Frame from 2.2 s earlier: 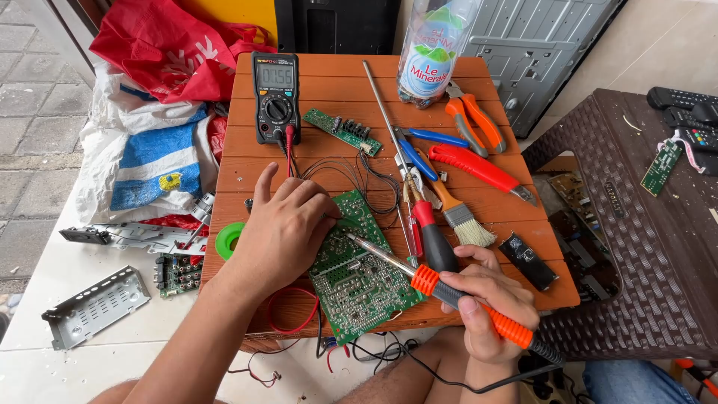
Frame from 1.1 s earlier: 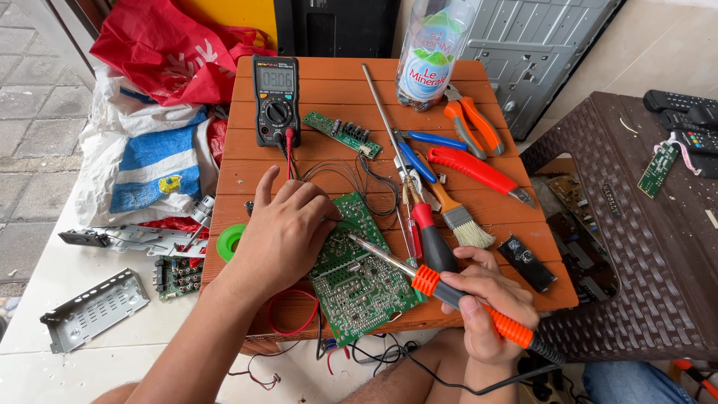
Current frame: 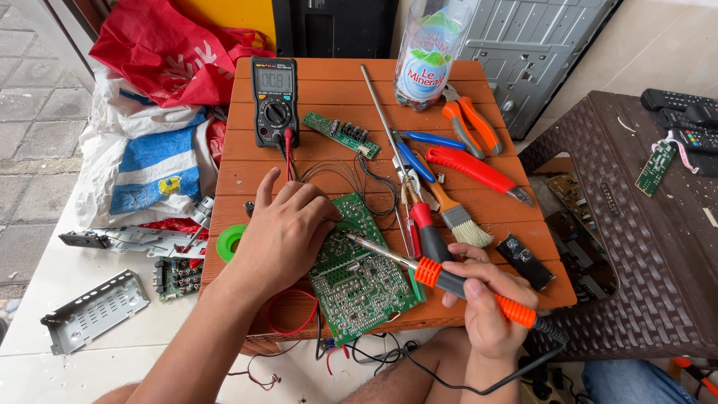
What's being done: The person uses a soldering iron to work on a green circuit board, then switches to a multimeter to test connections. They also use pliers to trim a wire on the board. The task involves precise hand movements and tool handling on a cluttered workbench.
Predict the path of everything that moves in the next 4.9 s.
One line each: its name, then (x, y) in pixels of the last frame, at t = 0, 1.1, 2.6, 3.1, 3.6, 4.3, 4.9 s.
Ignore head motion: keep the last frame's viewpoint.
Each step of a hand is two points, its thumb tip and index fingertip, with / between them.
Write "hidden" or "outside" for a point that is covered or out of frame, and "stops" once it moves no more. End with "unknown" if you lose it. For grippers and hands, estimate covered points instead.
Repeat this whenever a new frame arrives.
orange-handled soldering iron: (451, 283) (459, 287) (466, 289) (471, 286) (478, 284) (471, 273) (475, 256)
large green circuit board: (357, 270) (351, 273) (353, 268) (349, 263) (349, 252) (365, 249) (350, 238)
left hand: (334, 220)/(332, 221) (333, 224)/(331, 222) (334, 226)/(331, 216) (332, 231)/(324, 220) (333, 221)/(327, 219) (331, 211)/(321, 215) (260, 270)/(235, 232)
right hand: (471, 283)/(452, 261) (480, 285)/(455, 269) (491, 292)/(463, 273) (497, 286)/(468, 275) (503, 280)/(473, 267) (502, 275)/(475, 255) (502, 276)/(481, 236)

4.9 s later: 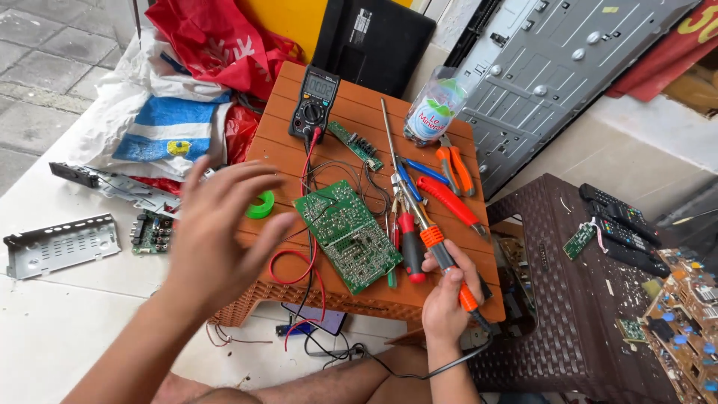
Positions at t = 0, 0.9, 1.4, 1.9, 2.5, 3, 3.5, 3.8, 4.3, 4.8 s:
orange-handled soldering iron: (442, 256) (424, 178) (458, 175) (401, 212) (381, 201) (415, 201) (425, 217) (424, 216) (422, 215) (416, 219)
large green circuit board: (347, 236) (347, 236) (347, 236) (347, 236) (349, 204) (355, 210) stops
green solder wire spool: (260, 203) (260, 203) (260, 203) (260, 203) (260, 203) (260, 203) (260, 203) (260, 203) (260, 203) (252, 184)
left hand: (295, 217)/(283, 185) outside/(306, 390) outside unknown
right hand: (458, 271)/(448, 244) (452, 165)/(429, 163) (481, 181)/(456, 176) (378, 231)/(387, 204) (353, 235)/(375, 190) (394, 220)/(403, 193) (429, 222)/(420, 204) (426, 222)/(416, 206) (434, 217)/(421, 210) (427, 217)/(414, 212)

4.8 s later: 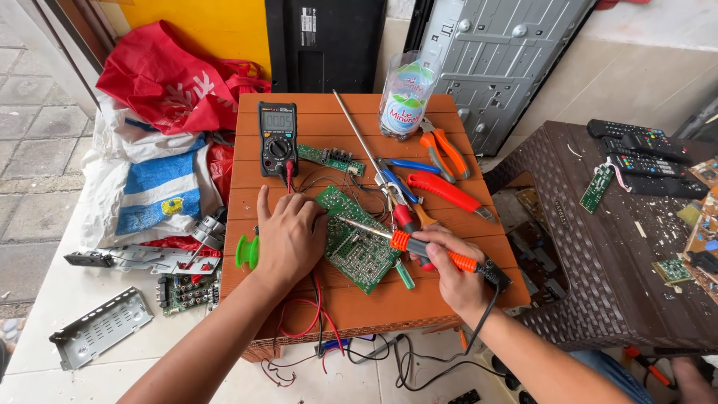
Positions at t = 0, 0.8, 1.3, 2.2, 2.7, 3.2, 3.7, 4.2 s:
orange-handled soldering iron: (417, 247) (415, 252) (415, 251) (391, 219) (396, 217) (392, 221) (382, 231) (377, 226)
large green circuit board: (356, 239) (355, 239) (356, 240) (346, 211) (341, 205) stops
left hand: (323, 217)/(319, 215) (325, 213)/(321, 215) (323, 216)/(318, 214) (307, 207)/(302, 195) (304, 199)/(299, 193) stops
right hand: (429, 244)/(414, 239) (430, 252)/(416, 242) (427, 247)/(412, 240) (382, 227)/(378, 205) (400, 220)/(389, 204) (399, 219)/(386, 212) (384, 236)/(374, 223) (368, 246)/(363, 222)

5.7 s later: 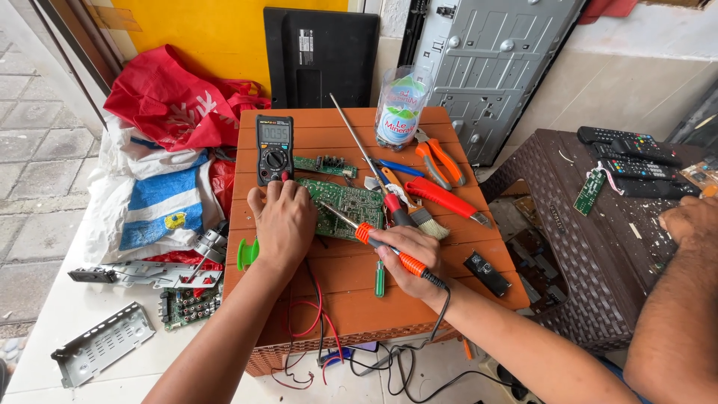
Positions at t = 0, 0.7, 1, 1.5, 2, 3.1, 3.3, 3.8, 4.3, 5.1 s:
orange-handled soldering iron: (378, 242) (378, 243) (379, 243) (379, 243) (381, 242) (387, 236) (388, 235) (388, 232) (394, 225) (393, 221)
left hand: (306, 200)/(302, 203) (307, 202)/(301, 205) (307, 203)/(300, 205) (307, 203)/(302, 205) (306, 205)/(301, 206) (305, 206)/(301, 207) (305, 206)/(301, 207) (308, 205)/(304, 207) (321, 198)/(314, 200) (311, 195)/(307, 196)
right hand: (381, 244)/(368, 233) (380, 245)/(368, 234) (380, 244)/(368, 234) (381, 244)/(369, 233) (383, 244)/(370, 233) (391, 240)/(379, 228) (392, 240)/(379, 226) (393, 237)/(381, 223) (401, 228)/(388, 215) (401, 226)/(388, 213)

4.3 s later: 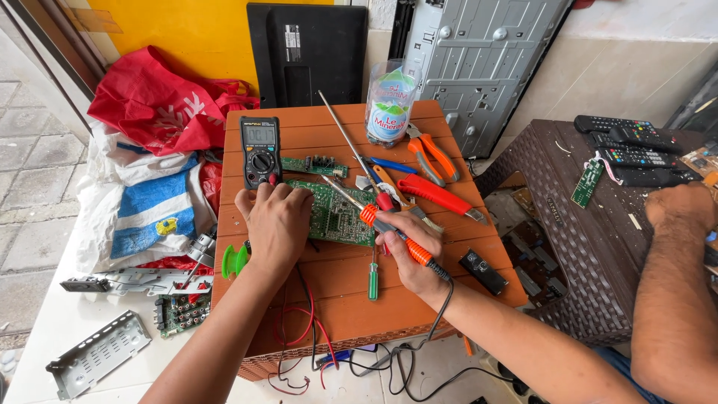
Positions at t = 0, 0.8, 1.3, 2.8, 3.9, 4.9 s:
orange-handled soldering iron: (384, 227) (383, 223) (381, 226) (389, 224) (396, 212) (395, 211)
right hand: (391, 230)/(377, 216) (391, 228)/(378, 214) (387, 231)/(374, 218) (394, 218)/(383, 214) (403, 206)/(389, 202) (401, 207)/(387, 203)

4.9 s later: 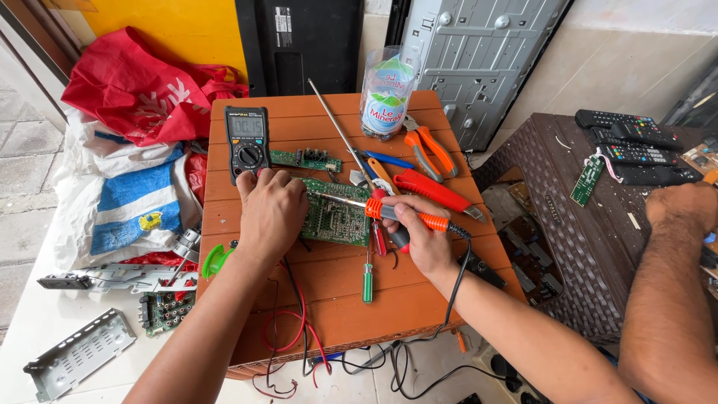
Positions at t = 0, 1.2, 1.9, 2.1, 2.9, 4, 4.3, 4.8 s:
orange-handled soldering iron: (390, 211) (391, 208) (394, 207) (394, 207) (392, 207) (395, 207) (395, 214) (377, 203)
right hand: (397, 206)/(383, 202) (398, 201)/(384, 197) (400, 199)/(385, 195) (401, 199)/(386, 195) (399, 199)/(384, 196) (405, 201)/(389, 196) (408, 213)/(391, 202) (363, 221)/(360, 190)

